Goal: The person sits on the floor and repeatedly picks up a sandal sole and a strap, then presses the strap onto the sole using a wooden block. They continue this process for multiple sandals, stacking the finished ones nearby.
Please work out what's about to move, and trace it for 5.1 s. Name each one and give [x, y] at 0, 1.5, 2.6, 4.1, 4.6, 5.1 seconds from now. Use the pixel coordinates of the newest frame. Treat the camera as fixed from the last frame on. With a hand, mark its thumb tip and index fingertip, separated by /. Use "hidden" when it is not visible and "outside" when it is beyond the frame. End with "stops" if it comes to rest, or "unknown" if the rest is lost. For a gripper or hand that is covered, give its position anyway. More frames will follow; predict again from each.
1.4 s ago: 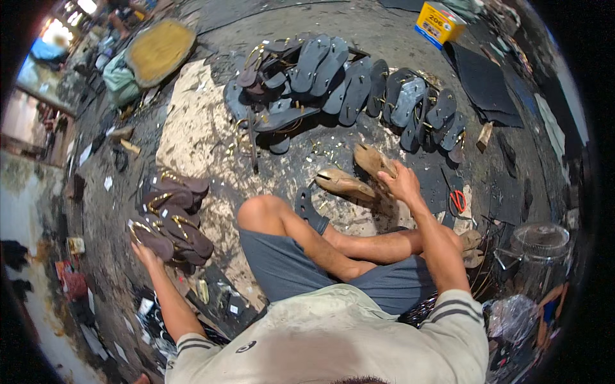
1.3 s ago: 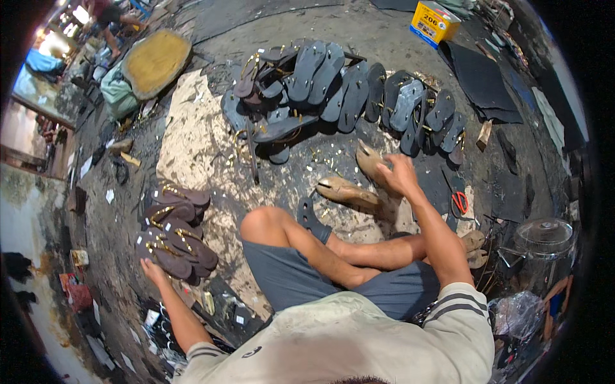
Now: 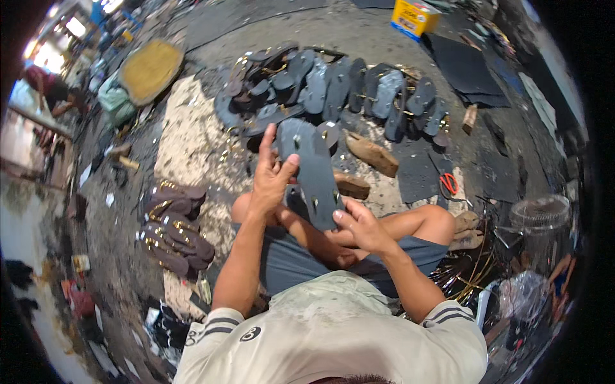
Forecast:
wooden shoe last: [372, 154] [369, 149] [288, 196] [282, 273] [294, 219] [289, 197]
brown sandal with gold strap: [309, 173] [281, 172] [241, 169] [296, 249] [308, 187] [297, 178]
left hand: [296, 156]/[277, 132] [282, 202]/[280, 182] [240, 158]/[222, 133] [264, 298]/[254, 252] [270, 229]/[288, 173] [313, 224]/[295, 189]
right hand: [336, 210]/[328, 199] [375, 157]/[384, 141] [311, 234]/[322, 194] [332, 275]/[336, 295] [340, 236]/[299, 228] [325, 217]/[321, 192]

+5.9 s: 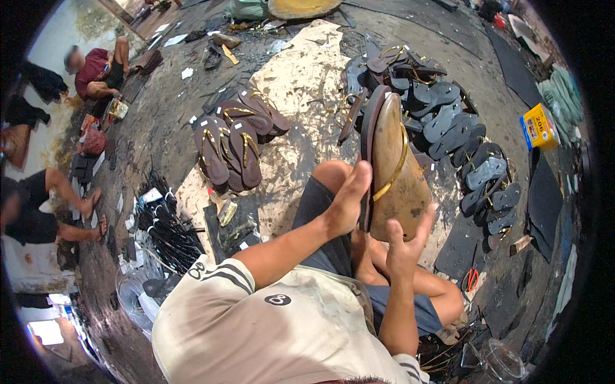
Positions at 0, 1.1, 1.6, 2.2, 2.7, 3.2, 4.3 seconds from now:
wooden shoe last: [397, 175] hidden [467, 233] [467, 233] [467, 233] [458, 195] [428, 202]
brown sandal with gold strap: [371, 154] [227, 131] stops
brown sandal with gold strap: hidden [366, 105] [390, 238] [376, 262] [406, 189] [384, 150] [388, 163]
left hand: [364, 170]/[385, 150] [350, 131]/[353, 128] [393, 222]/[405, 203] [384, 237]/[397, 216] [390, 219]/[398, 190] [376, 159]/[374, 158] [401, 199]/[374, 151]
right hand: [386, 221]/[416, 196] [449, 197]/[449, 190] [409, 223]/[409, 208] [389, 248]/[401, 236] [457, 204]/[459, 202] [441, 216]/[448, 203] [370, 232]/[408, 213]

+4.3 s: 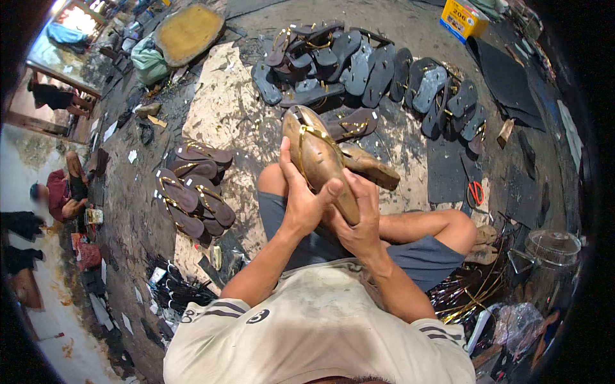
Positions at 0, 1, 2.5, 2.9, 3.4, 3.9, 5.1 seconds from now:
wooden shoe last: [322, 163] [332, 233] [323, 241] [328, 191] [328, 163] [329, 141] [413, 147]
brown sandal with gold strap: [300, 144] [355, 206] [351, 208] [354, 145] [354, 135] [286, 129] [202, 151]
left hand: [325, 169]/[287, 140] [334, 269]/[306, 216] [306, 249]/[297, 173] [302, 162]/[327, 122] [347, 187]/[326, 140] [297, 179]/[285, 118] [342, 132]/[337, 137]
right hand: [325, 212]/[344, 176] [369, 198]/[340, 212] [358, 184]/[335, 166] [374, 213]/[335, 183] [361, 186]/[363, 157] [339, 184]/[363, 143] [414, 147]/[418, 140]

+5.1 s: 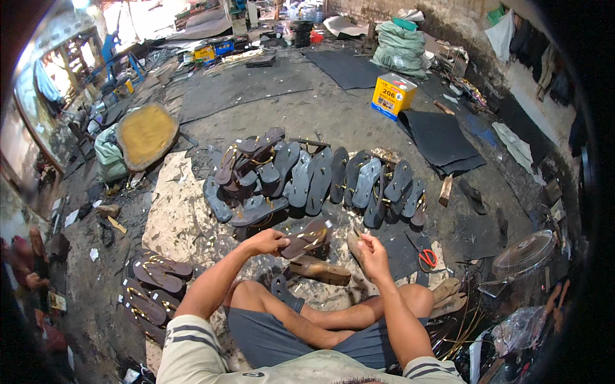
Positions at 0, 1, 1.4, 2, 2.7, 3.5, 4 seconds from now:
wooden shoe last: [320, 271] [320, 271] [320, 271] [320, 271] [277, 299] [257, 279] [280, 326]
brown sandal with gold strap: [306, 239] [304, 336] [298, 334] [270, 278] [226, 236] [223, 268] [276, 302]
left hand: [289, 245]/[286, 249] [296, 312]/[298, 299] [287, 302]/[282, 282] [272, 291]/[264, 273] [230, 262]/[223, 246] [229, 262]/[214, 232] [287, 328]/[252, 292]
right hand: [357, 244]/[359, 235] [309, 303]/[303, 294] [303, 307]/[297, 295] [325, 267]/[328, 247] [304, 319]/[303, 291] [270, 313]/[281, 287] [282, 306]/[273, 289]

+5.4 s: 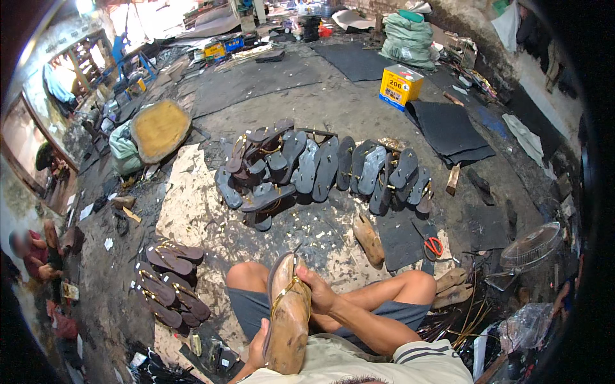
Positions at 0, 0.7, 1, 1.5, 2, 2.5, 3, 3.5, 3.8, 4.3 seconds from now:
wooden shoe last: [287, 319] [282, 321] [266, 286] [264, 278] [264, 270] [263, 263] [318, 235] [304, 236] stops
brown sandal with gold strap: [286, 288] [301, 304] [279, 263] [281, 248] [289, 246] [231, 228] [158, 337] [166, 337] stops
brown sandal with gold strap: [307, 166] [307, 166] [307, 166] [307, 166] [307, 166] [307, 166] [307, 166] [313, 164] [308, 170] [296, 311]
left hand: [259, 320]/[289, 316] [271, 330]/[255, 282] [241, 298]/[243, 246] [288, 285]/[280, 257] [295, 287]/[279, 255] [228, 250]/[243, 240] [139, 335]/[143, 337] [143, 301]/[134, 298] [198, 261]/[195, 249] [298, 297]/[295, 283]
right hand: [298, 269]/[280, 278] [290, 274]/[276, 269] [303, 305]/[264, 301] [305, 289]/[303, 260] [306, 276]/[302, 260] [283, 285]/[287, 267] [334, 233]/[336, 239] [321, 180]/[328, 182] [319, 206]/[315, 211] [308, 285]/[303, 276]

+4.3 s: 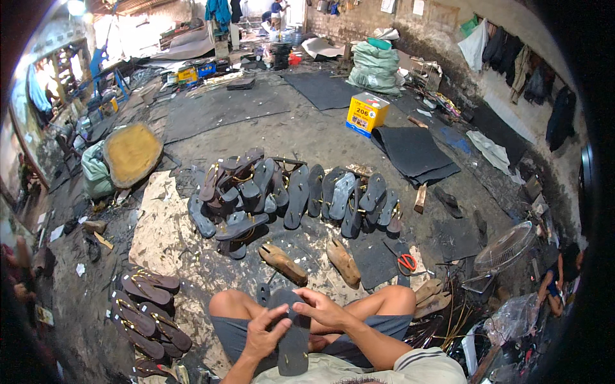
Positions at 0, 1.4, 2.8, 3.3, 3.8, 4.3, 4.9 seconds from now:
wooden shoe last: [343, 261] [343, 261] [257, 286] [248, 280] [269, 346] [253, 329] [264, 305]
brown sandal with gold strap: [291, 332] [244, 283] [230, 272] [233, 265] [288, 330] [268, 303] [276, 283]
left hand: [286, 321]/[281, 308] [232, 302]/[233, 298] [201, 287]/[215, 273] [226, 277]/[221, 260] [257, 353]/[247, 330] [245, 348]/[237, 307] [284, 316]/[264, 286]
right hand: [295, 309]/[288, 301] [304, 276]/[309, 251] [274, 322]/[281, 288] [260, 320]/[267, 292] [294, 338]/[278, 345] [306, 329]/[285, 338] [296, 322]/[295, 292]

